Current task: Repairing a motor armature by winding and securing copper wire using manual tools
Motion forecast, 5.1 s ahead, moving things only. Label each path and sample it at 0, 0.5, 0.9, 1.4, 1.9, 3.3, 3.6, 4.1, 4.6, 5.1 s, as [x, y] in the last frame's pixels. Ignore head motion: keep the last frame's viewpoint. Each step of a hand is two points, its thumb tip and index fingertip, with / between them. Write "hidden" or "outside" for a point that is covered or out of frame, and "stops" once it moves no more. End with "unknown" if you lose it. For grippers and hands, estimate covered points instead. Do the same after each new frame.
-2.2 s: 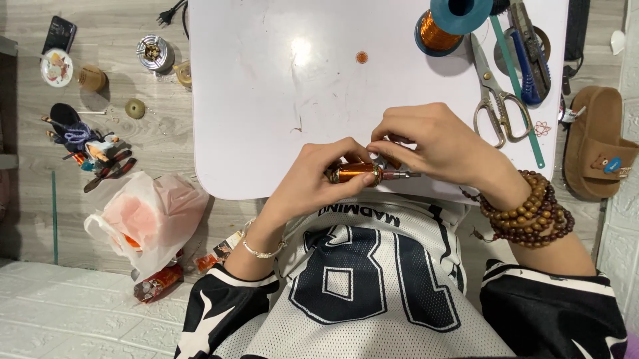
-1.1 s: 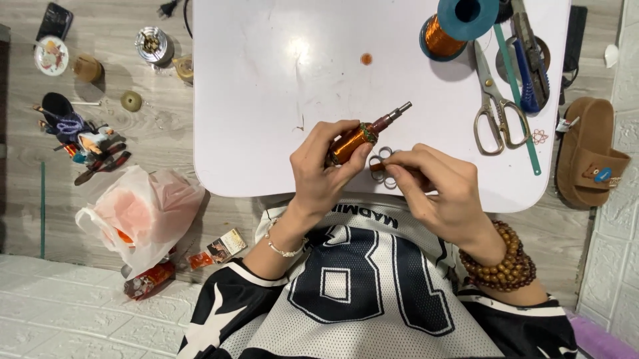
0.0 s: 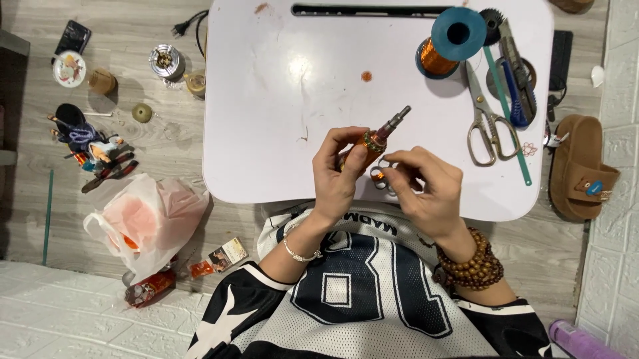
copper-wound motor armature: [367, 148] [365, 159] [354, 145] [360, 152] [328, 136] [247, 114] [271, 115] [284, 123] [272, 125] [264, 125]
metal ring cluster with copper winding: [387, 177] [400, 168] stops
thin copper wire strand: hidden hidden [413, 127] [434, 122] [425, 122] [417, 141] [415, 139] [410, 107] stops
left hand: [365, 144]/[367, 128] [368, 150]/[379, 142] [346, 144]/[362, 135] [356, 149]/[367, 146] [320, 134]/[334, 119] [234, 112]/[239, 94] [261, 111]/[274, 96] [270, 119]/[287, 106] [263, 120]/[275, 107] [259, 119]/[272, 124]
right hand: [385, 164]/[383, 155] [416, 137]/[410, 140] [433, 129]/[425, 134] [457, 111]/[450, 117] [465, 114]/[460, 115] [460, 132]/[456, 134] [463, 133]/[459, 134] [456, 137]/[472, 113] [439, 149]/[454, 127] [367, 201]/[364, 187]

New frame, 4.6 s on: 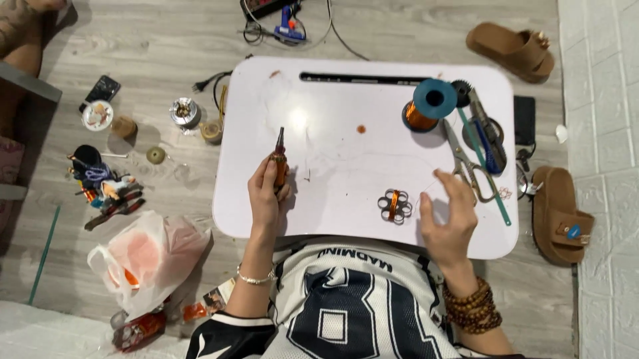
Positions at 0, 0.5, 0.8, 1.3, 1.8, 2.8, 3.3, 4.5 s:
copper-wound motor armature: [279, 168] [272, 167] [285, 160] [294, 162] [286, 164] [289, 164] [296, 160] [302, 169]
thin copper wire strand: [404, 156] [404, 156] [404, 156] [404, 156] [404, 156] [404, 156] [410, 163] [388, 160]
left hand: [271, 163]/[282, 153] [268, 162]/[279, 166] [289, 164]/[293, 150] [302, 167]/[288, 147] [306, 184]/[306, 160] [305, 184]/[307, 163] [304, 166]/[288, 147] [307, 172]/[302, 156]
right hand: [424, 191]/[436, 172] [362, 237]/[359, 224] [333, 254]/[331, 240] [313, 186]/[304, 163] [307, 183]/[292, 155] [312, 187]/[294, 160] [334, 174]/[336, 157] [415, 162]/[404, 161]

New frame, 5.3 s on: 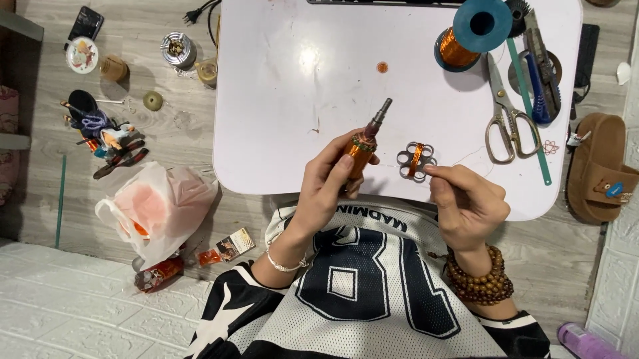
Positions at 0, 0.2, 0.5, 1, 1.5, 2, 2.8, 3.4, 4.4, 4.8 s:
copper-wound motor armature: [360, 151] [369, 152] [372, 153] [378, 158] [379, 165] [382, 160] [374, 146] [368, 154] [383, 160] [383, 163]
thin copper wire strand: [467, 158] [469, 158] [461, 147] [429, 110] [442, 110] [439, 107] [429, 118] hidden [432, 118] [426, 120]
left hand: [349, 159]/[366, 131] [361, 164]/[374, 134] [355, 162]/[376, 128] [362, 170]/[370, 131] [364, 183]/[366, 143] [367, 174]/[373, 137] [360, 151]/[379, 123] [392, 182]/[382, 131] [383, 166]/[393, 142] [383, 170]/[392, 146]
right hand: [431, 172]/[426, 168] [430, 180]/[425, 174] [435, 173]/[428, 171] [385, 177]/[394, 169] [393, 174]/[399, 171] [396, 168]/[398, 170] [413, 174]/[399, 189] [409, 147]/[423, 113] [399, 163]/[401, 146] [397, 168]/[400, 149]

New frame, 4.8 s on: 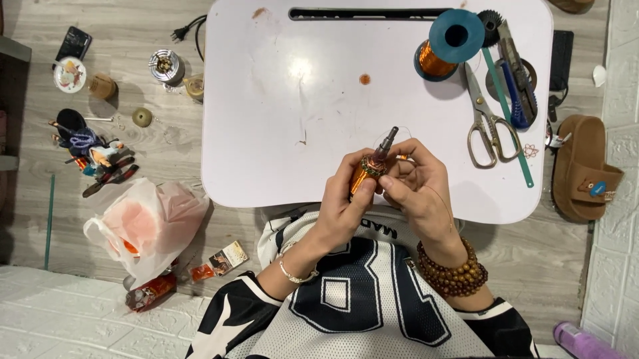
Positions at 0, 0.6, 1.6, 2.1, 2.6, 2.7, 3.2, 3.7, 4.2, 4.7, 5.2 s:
copper-wound motor armature: [368, 173] [370, 172] [355, 164] [358, 164] [360, 161] [360, 163] [360, 165] [362, 170] [364, 171] [359, 165] [364, 170]
thin copper wire strand: [407, 130] [399, 126] [434, 127] [433, 127] [433, 126] [433, 126] [436, 130] [442, 139] [441, 140] [444, 132] [446, 129]
left hand: [369, 180]/[377, 155] [366, 181]/[379, 158] [339, 161]/[373, 142] [344, 176]/[369, 144] [347, 176]/[366, 143] [350, 176]/[368, 142] [362, 176]/[372, 148] [358, 178]/[375, 151] [361, 179]/[376, 150] [356, 173]/[371, 146] [354, 174]/[377, 148]
right hand: [382, 177]/[384, 158] [378, 179]/[384, 159] [398, 157]/[414, 145] [395, 163]/[389, 167] [395, 165]/[390, 162] [385, 162]/[396, 152] [384, 175]/[390, 148] [367, 183]/[380, 161] [364, 185]/[381, 160] [396, 177]/[390, 188] [407, 172]/[396, 177]

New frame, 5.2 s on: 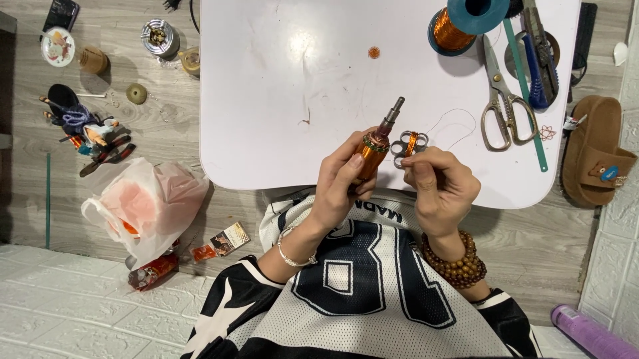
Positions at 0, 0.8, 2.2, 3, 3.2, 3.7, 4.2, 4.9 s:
thin copper wire strand: [461, 111] [464, 125] [459, 116] [466, 113] [464, 112] [458, 107] [469, 118] [466, 146]
left hand: [360, 158]/[385, 131] [363, 161]/[389, 131] [375, 170]/[382, 125] [381, 172]/[385, 127] [382, 173]/[387, 129] [386, 174]/[384, 130] [391, 172]/[383, 129] [376, 165]/[386, 128]
right hand: [418, 156]/[404, 162] [407, 166]/[402, 165] [396, 169]/[389, 171] [405, 166]/[398, 165] [398, 168]/[393, 168] [388, 172]/[384, 181] [384, 170]/[381, 176] [395, 166]/[386, 174]

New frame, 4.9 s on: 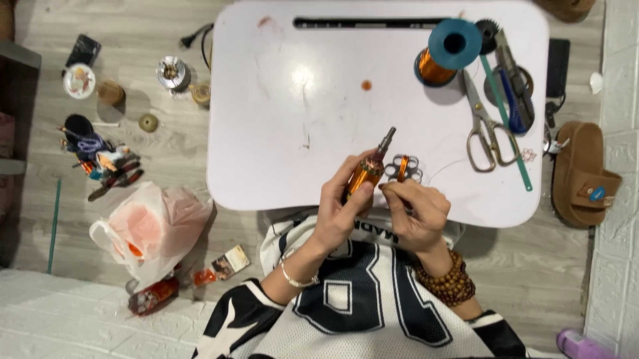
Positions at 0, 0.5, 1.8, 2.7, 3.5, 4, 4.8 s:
thin copper wire strand: [449, 165] [449, 138] hidden [435, 130] [442, 132] [440, 130] [440, 161]
left hand: [369, 183]/[377, 150] [367, 186]/[375, 151] [367, 178]/[382, 152] [340, 185]/[364, 140] [354, 177]/[374, 151] [336, 175]/[361, 144] [353, 187]/[371, 150]
right hand: [387, 184]/[379, 191] [390, 185]/[383, 188] [379, 185]/[390, 153] [386, 172]/[378, 182] [381, 191]/[380, 193] [399, 192]/[396, 192] [387, 196]/[389, 194]

